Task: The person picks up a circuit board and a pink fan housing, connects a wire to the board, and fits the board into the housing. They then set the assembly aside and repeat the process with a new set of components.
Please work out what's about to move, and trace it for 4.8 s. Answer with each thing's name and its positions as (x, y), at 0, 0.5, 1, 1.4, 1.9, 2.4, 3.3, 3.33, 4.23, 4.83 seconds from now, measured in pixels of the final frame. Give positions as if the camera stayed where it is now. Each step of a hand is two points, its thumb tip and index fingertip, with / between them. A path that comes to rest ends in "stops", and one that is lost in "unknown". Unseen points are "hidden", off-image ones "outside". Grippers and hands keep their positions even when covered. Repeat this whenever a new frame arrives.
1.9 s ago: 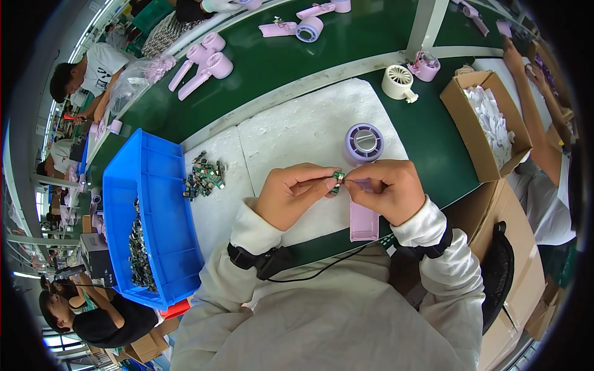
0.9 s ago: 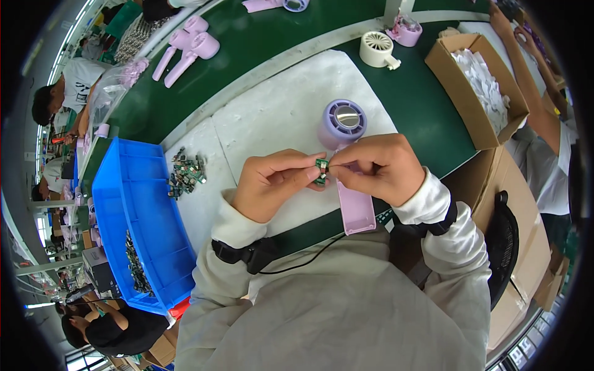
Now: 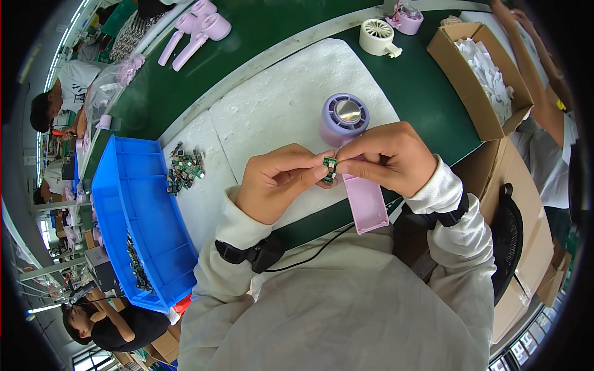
pink fan housing with purple head: (355, 162) (355, 162) (355, 162) (355, 162) (355, 162) (355, 162) (355, 162) (355, 162) (355, 162) (222, 34)
small green circuit board: (329, 169) (333, 168) (328, 156) (310, 141) (324, 149) (324, 147) (327, 145) (326, 145) (335, 135) hidden
left hand: (319, 174)/(332, 154) (322, 172)/(333, 153) (321, 162)/(330, 144) (307, 147)/(312, 131) (317, 154)/(324, 135) (317, 154)/(322, 134) (318, 157)/(324, 135) (318, 157)/(324, 135) (326, 156)/(330, 124) (207, 42)/(218, 38)
right hand: (346, 170)/(340, 157) (348, 169)/(344, 156) (342, 171)/(340, 159) (342, 164)/(339, 155) (345, 157)/(338, 142) (348, 147)/(333, 119) (345, 143)/(343, 114) (346, 142)/(344, 115) (344, 145)/(364, 146) (359, 115)/(373, 115)

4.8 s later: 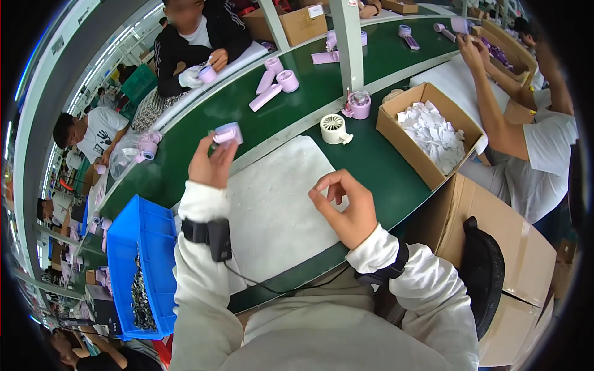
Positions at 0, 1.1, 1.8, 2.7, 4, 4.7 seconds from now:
pink fan housing with purple head: (226, 136) (231, 109) stops
pink fan housing with purple head: (275, 90) (292, 108) (286, 218) (304, 239) (306, 240) (300, 235)
left hand: (215, 140)/(223, 136) (276, 110)/(275, 124) (275, 237)/(263, 236) (283, 247)/(277, 248) (210, 231)/(201, 232) (204, 229)/(196, 224)
right hand: (316, 194)/(325, 192) (301, 211)/(304, 204) (280, 235)/(279, 228) (296, 249)/(296, 242) (301, 250)/(298, 241) (295, 244)/(290, 239)

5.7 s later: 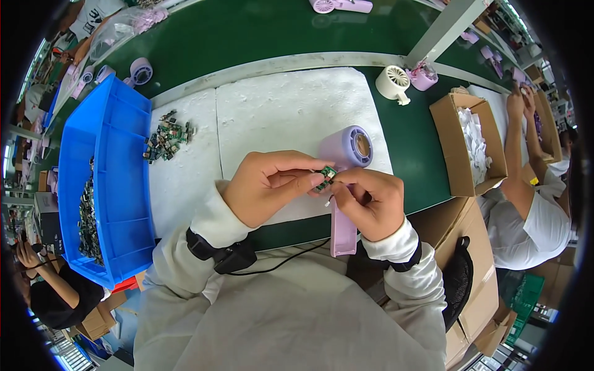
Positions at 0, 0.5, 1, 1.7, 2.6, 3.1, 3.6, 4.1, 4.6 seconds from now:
small green circuit board: (325, 178) (322, 187) (320, 192) (324, 175) (327, 170) (332, 172) (331, 175) (335, 176) (331, 180)
left hand: (314, 181)/(330, 163) (309, 189)/(325, 175) (306, 194)/(324, 185) (313, 182)/(326, 164) (316, 178)/(329, 159) (312, 179)/(329, 163) (310, 182)/(326, 166) stops
right hand: (338, 190)/(335, 185) (338, 196)/(333, 191) (333, 196)/(330, 186) (329, 201)/(329, 187) (353, 172)/(356, 163) (346, 182)/(346, 174) (344, 184)/(346, 176) (346, 185)/(347, 177) (341, 189)/(343, 180)

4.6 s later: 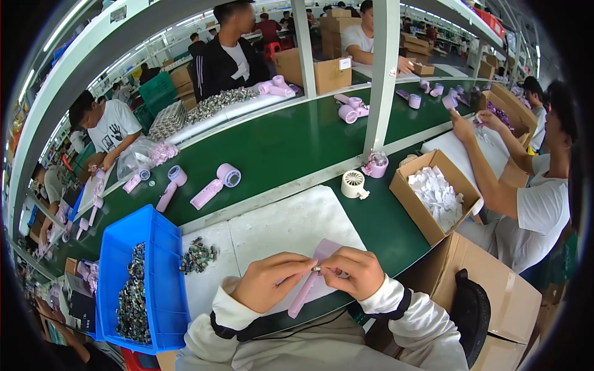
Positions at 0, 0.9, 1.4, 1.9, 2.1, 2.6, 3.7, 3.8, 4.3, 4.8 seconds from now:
small green circuit board: (316, 269) (311, 266) (310, 271) (315, 262) (317, 263) (316, 257) (313, 255) (312, 257) (314, 252) (314, 258)
left hand: (302, 273)/(311, 262) (302, 271)/(310, 260) (297, 275)/(308, 263) (304, 276)/(313, 258) (305, 278)/(314, 259) (306, 262)/(314, 248) (313, 267)/(316, 249) (315, 272)/(316, 250) (314, 268)/(315, 245) (319, 272)/(317, 250)
right hand: (326, 273)/(324, 267) (323, 272)/(321, 263) (321, 276)/(321, 267) (320, 271)/(319, 266) (319, 273)/(319, 268) (323, 265)/(323, 257) (324, 262)/(324, 258) stops

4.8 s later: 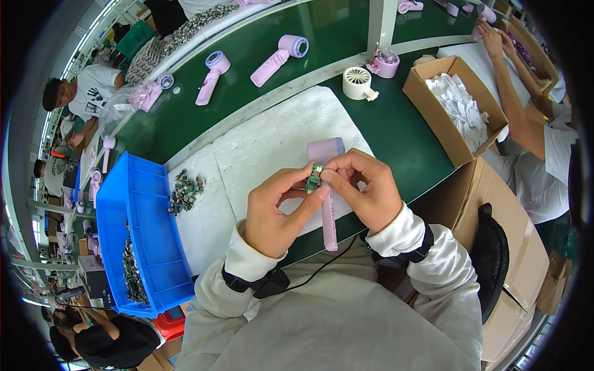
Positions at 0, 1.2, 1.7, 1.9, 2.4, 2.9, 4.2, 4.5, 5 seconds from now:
pink fan housing with purple head: (327, 190) (169, 79) (173, 67) stops
pink fan housing with purple head: (279, 59) (279, 59) (320, 36) (318, 35) (327, 183) (332, 185) (341, 183) (346, 177) (342, 179)
small green circuit board: hidden hidden hidden hidden hidden hidden (200, 182) (198, 178) (300, 181)
left hand: (321, 196)/(317, 167) (173, 90)/(172, 90) (295, 55)/(282, 50) (292, 51)/(280, 57) (301, 192)/(301, 208) (313, 202)/(303, 196) (205, 181)/(197, 176) (200, 184)/(195, 176) (293, 184)/(303, 170)
right hand: (326, 178)/(327, 172) (328, 172)/(329, 147) (313, 183)/(315, 160) (316, 185)/(317, 165) (322, 187)/(315, 163) (325, 192)/(323, 176) (337, 192)/(335, 186) (337, 184)/(336, 176) (332, 193)/(330, 184)

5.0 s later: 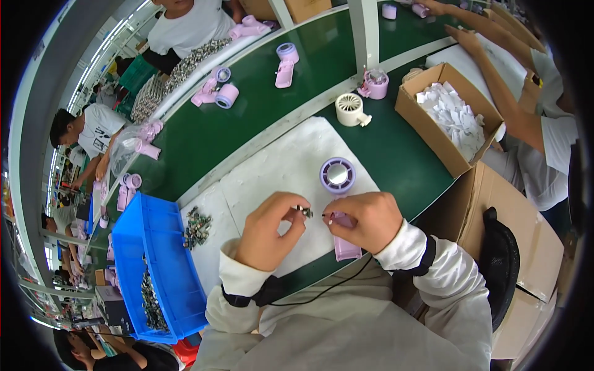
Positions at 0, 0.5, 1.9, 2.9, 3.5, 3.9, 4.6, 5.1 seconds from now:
small green circuit board: (304, 211) (312, 210) (326, 227) (324, 200) (324, 210) (324, 205) stops
left hand: (298, 215)/(306, 201) (305, 217)/(309, 205) (316, 230)/(328, 215) (318, 220)/(325, 204) (319, 214)/(325, 198) (319, 211)/(326, 195) (320, 215)/(327, 197) (323, 219)/(328, 197)
right hand: (336, 219)/(333, 211) (332, 217)/(330, 209) (335, 227)/(334, 215) (338, 213)/(334, 198) (336, 209)/(332, 199) (343, 202)/(337, 193) (344, 203)/(346, 197) (341, 210)/(345, 207)

